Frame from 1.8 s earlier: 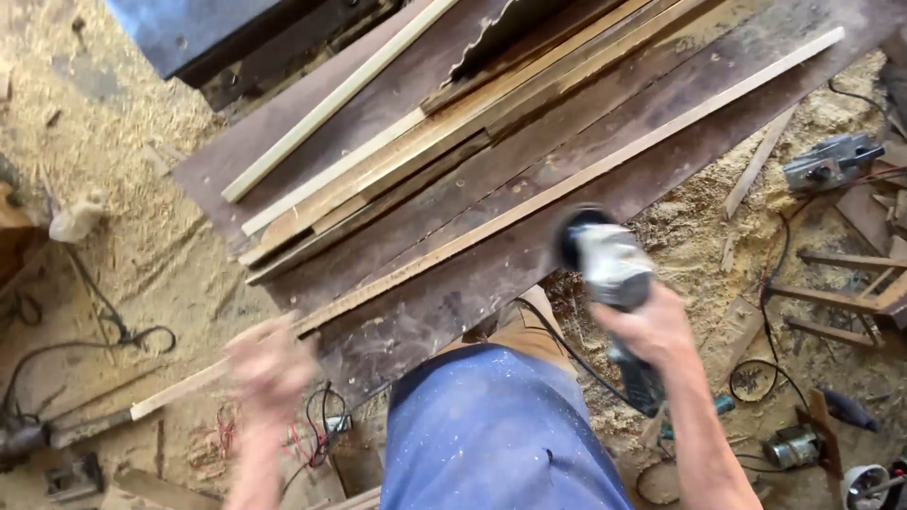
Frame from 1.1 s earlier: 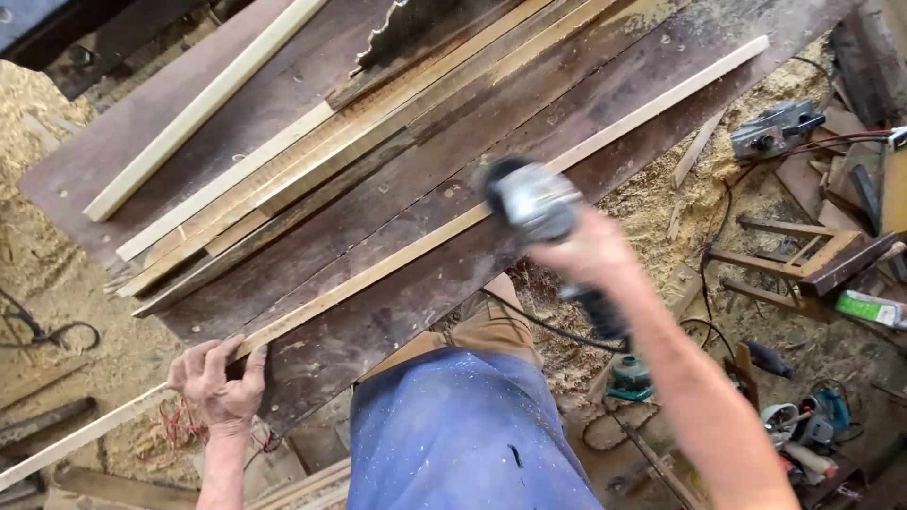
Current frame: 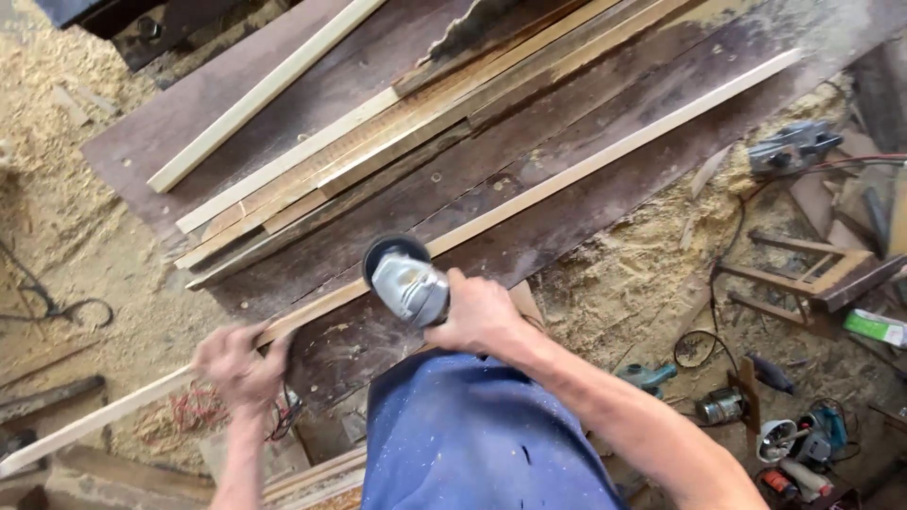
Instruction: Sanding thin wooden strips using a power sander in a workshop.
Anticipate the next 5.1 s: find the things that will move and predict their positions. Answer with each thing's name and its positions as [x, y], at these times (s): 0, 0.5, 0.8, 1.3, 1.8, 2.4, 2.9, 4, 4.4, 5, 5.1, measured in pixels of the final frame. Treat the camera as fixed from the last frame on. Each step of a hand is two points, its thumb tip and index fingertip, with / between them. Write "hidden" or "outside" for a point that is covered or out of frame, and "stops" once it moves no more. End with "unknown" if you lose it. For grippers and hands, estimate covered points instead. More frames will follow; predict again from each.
silver and black angle grinder sander: [432, 300] [667, 183] [754, 135] [604, 230] [579, 216] [812, 96] [658, 181] [772, 129] [722, 190] [628, 182] [709, 151]
long thin pale wooden strip: [404, 265] [382, 277] [390, 272] [411, 251] [414, 247] [444, 238] [433, 245] [440, 240] [430, 229] [424, 228] [433, 224]
left hand: [288, 331]/[261, 329] [236, 368]/[202, 366] [234, 362]/[196, 361] [275, 324]/[251, 313] [350, 288]/[325, 282] [350, 294]/[325, 292] [354, 292]/[328, 290] [353, 293]/[328, 291] [345, 272]/[328, 264] [363, 263]/[339, 257] [363, 264]/[339, 257]
right hand: [430, 332]/[460, 296] [633, 208]/[644, 197] [725, 149]/[737, 139] [598, 258]/[604, 237] [545, 253]/[576, 228] [786, 104]/[794, 101] [635, 204]/[643, 190] [739, 143]/[754, 136] [689, 208]/[702, 203] [594, 218]/[614, 199] [665, 172]/[680, 162]

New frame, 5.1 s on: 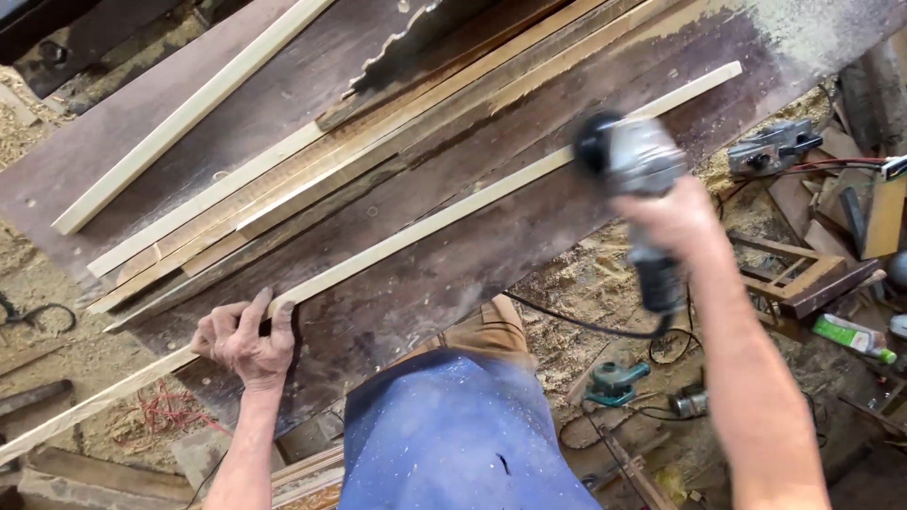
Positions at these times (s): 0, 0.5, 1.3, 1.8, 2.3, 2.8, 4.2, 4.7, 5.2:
silver and black angle grinder sander: [645, 195] [771, 126] [477, 291] [640, 178] [505, 242] [667, 170] [726, 195] [642, 232] [431, 300]
long thin pale wooden strip: [371, 256] [392, 254] [364, 266] [371, 261] [366, 263] [378, 259] [386, 268] [381, 267] [356, 275]
left hand: [292, 303]/[270, 294] [292, 300]/[272, 293] [326, 290]/[307, 281] [342, 279]/[323, 280] [342, 280]/[322, 280] [344, 280]/[326, 279] [344, 279]/[322, 285] [339, 279]/[321, 284] [322, 281]/[314, 283]
right hand: [600, 217]/[618, 202] [746, 138]/[757, 131] [453, 324]/[486, 291] [586, 210]/[621, 200] [473, 280]/[500, 252] [621, 197]/[638, 188] [678, 208]/[701, 208] [613, 252]/[629, 243] [418, 330]/[458, 297]

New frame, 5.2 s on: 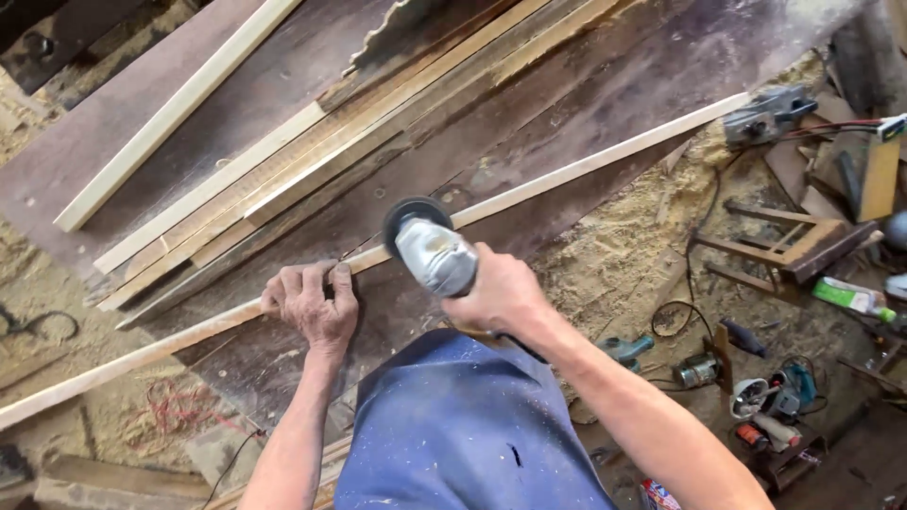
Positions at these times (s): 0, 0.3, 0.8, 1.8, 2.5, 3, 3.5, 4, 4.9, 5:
silver and black angle grinder sander: [453, 276] [633, 224] [727, 214] [666, 241] [798, 176] [546, 260] [796, 152] [475, 320] [739, 236] [687, 272]
long thin pale wooden strip: [376, 256] [387, 254] [387, 256] [407, 256] [420, 243] [442, 230] [438, 243] [422, 255] [433, 254] [429, 253]
left hand: [343, 263]/[335, 267] [349, 265]/[338, 269] [369, 274]/[345, 249] [376, 288]/[355, 254] [371, 292]/[355, 272] [370, 292]/[359, 286] [372, 293]/[363, 289] [356, 294]/[353, 319] [363, 305]/[348, 336] [372, 313]/[353, 317]
right hand: [444, 306]/[480, 272] [589, 250]/[612, 237] [696, 223]/[712, 219] [646, 249]/[653, 237] [728, 191]/[747, 178] [539, 301]/[560, 267] [762, 161]/[767, 156] [491, 351]/[506, 314] [719, 244]/[723, 226] [673, 280]/[677, 262]

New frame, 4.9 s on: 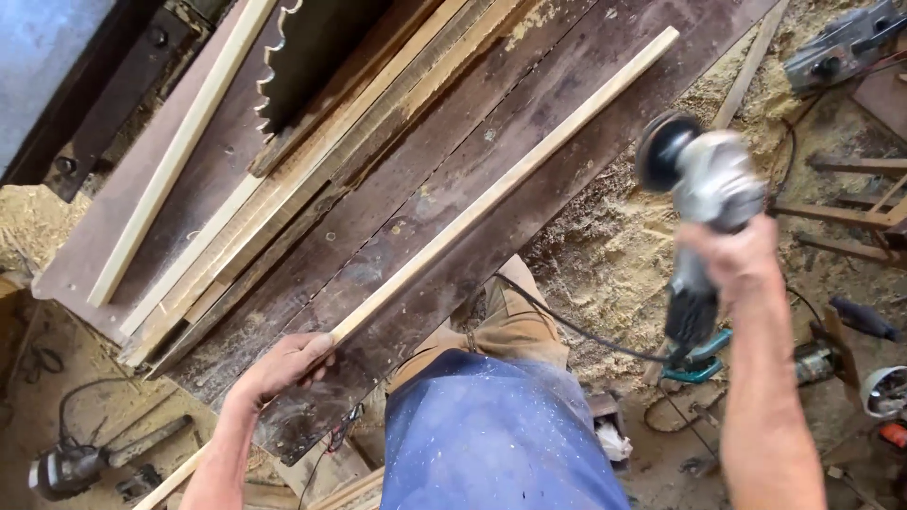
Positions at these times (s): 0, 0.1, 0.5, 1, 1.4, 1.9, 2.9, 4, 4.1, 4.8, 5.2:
silver and black angle grinder sander: [711, 220] [656, 268] [643, 302] [690, 345] [712, 342] [612, 334] [516, 261] [609, 172] [529, 235] [379, 366] [471, 275]
long thin pale wooden strip: [400, 279] [396, 279] outside outside [425, 242] [417, 285] [417, 284] [452, 253] [439, 261] [365, 300] [369, 297]
left hand: [331, 338]/[322, 367] [338, 344]/[331, 348] outside outside [305, 310]/[312, 301] [318, 370]/[311, 355] [316, 384]/[306, 369] [321, 380]/[307, 369] [319, 380]/[306, 369] [296, 378]/[284, 363] [298, 375]/[291, 357]
right hand: [686, 232]/[693, 210] [638, 280]/[647, 258] [617, 314]/[626, 300] [667, 342]/[682, 327] [684, 339]/[694, 334] [581, 347]/[602, 326] [494, 294]/[514, 263] [589, 198]/[600, 180] [510, 268]/[530, 241] [371, 408]/[404, 361] [442, 322]/[469, 287]

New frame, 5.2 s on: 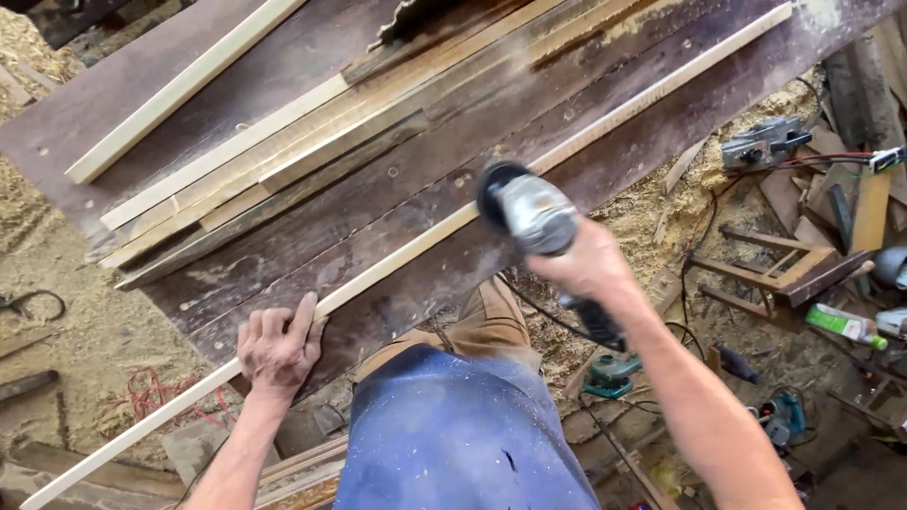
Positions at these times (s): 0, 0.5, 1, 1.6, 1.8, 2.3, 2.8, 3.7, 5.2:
silver and black angle grinder sander: [550, 241] [727, 120] [739, 134] [652, 175] [777, 111] [588, 188] [448, 288] [599, 228] [788, 203]
long thin pale wooden strip: [411, 251] [446, 227] [433, 244] [416, 240] [425, 237] [407, 236] [356, 260] [365, 257] [409, 246]
left hand: [319, 318]/[314, 298] [323, 315]/[312, 296] [283, 337]/[269, 314] [380, 269]/[359, 258] [383, 269]/[361, 258] [376, 261]/[356, 254] [325, 275]/[302, 255] [312, 285]/[293, 271] [328, 295]/[299, 279]
right hand: [515, 279]/[538, 253] [700, 138]/[708, 128] [710, 155]/[717, 148] [618, 208]/[637, 193] [736, 134]/[751, 126] [559, 220]/[578, 197] [425, 328]/[458, 288] [568, 247]/[583, 235] [758, 208]/[770, 213]

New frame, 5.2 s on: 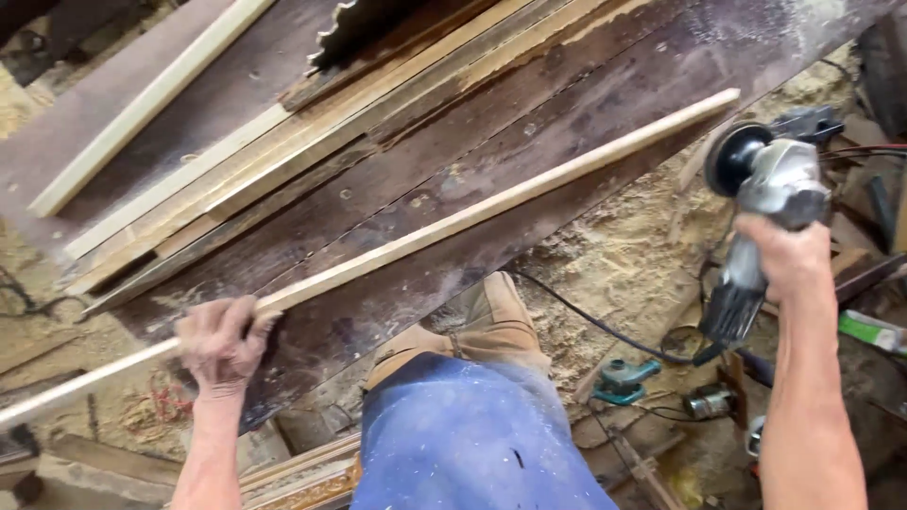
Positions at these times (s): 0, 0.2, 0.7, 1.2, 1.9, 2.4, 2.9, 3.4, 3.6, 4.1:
silver and black angle grinder sander: [765, 220] [627, 275] [400, 321] [571, 237] [521, 259] [755, 148] [678, 172] [443, 290] [466, 285] [787, 148]
long thin pale wooden strip: [366, 264] [361, 277] [341, 291] [367, 278] [345, 287] [369, 277] [377, 275] [357, 281] [354, 282] [392, 270]
left hand: [277, 315]/[251, 299] [291, 326]/[270, 308] [294, 317]/[283, 304] [288, 319]/[279, 305] [294, 320]/[279, 307] [294, 310]/[280, 308] [295, 314]/[282, 309] [296, 319]/[279, 309] [295, 321]/[279, 309] [295, 313]/[283, 309]
right hand: [731, 225]/[748, 229] [592, 289]/[615, 277] [390, 364]/[430, 325] [530, 249]/[556, 236] [479, 302]/[511, 275] [720, 154]/[734, 146] [653, 192]/[663, 177] [432, 330]/[466, 295] [442, 329]/[485, 290] [755, 161]/[771, 155]

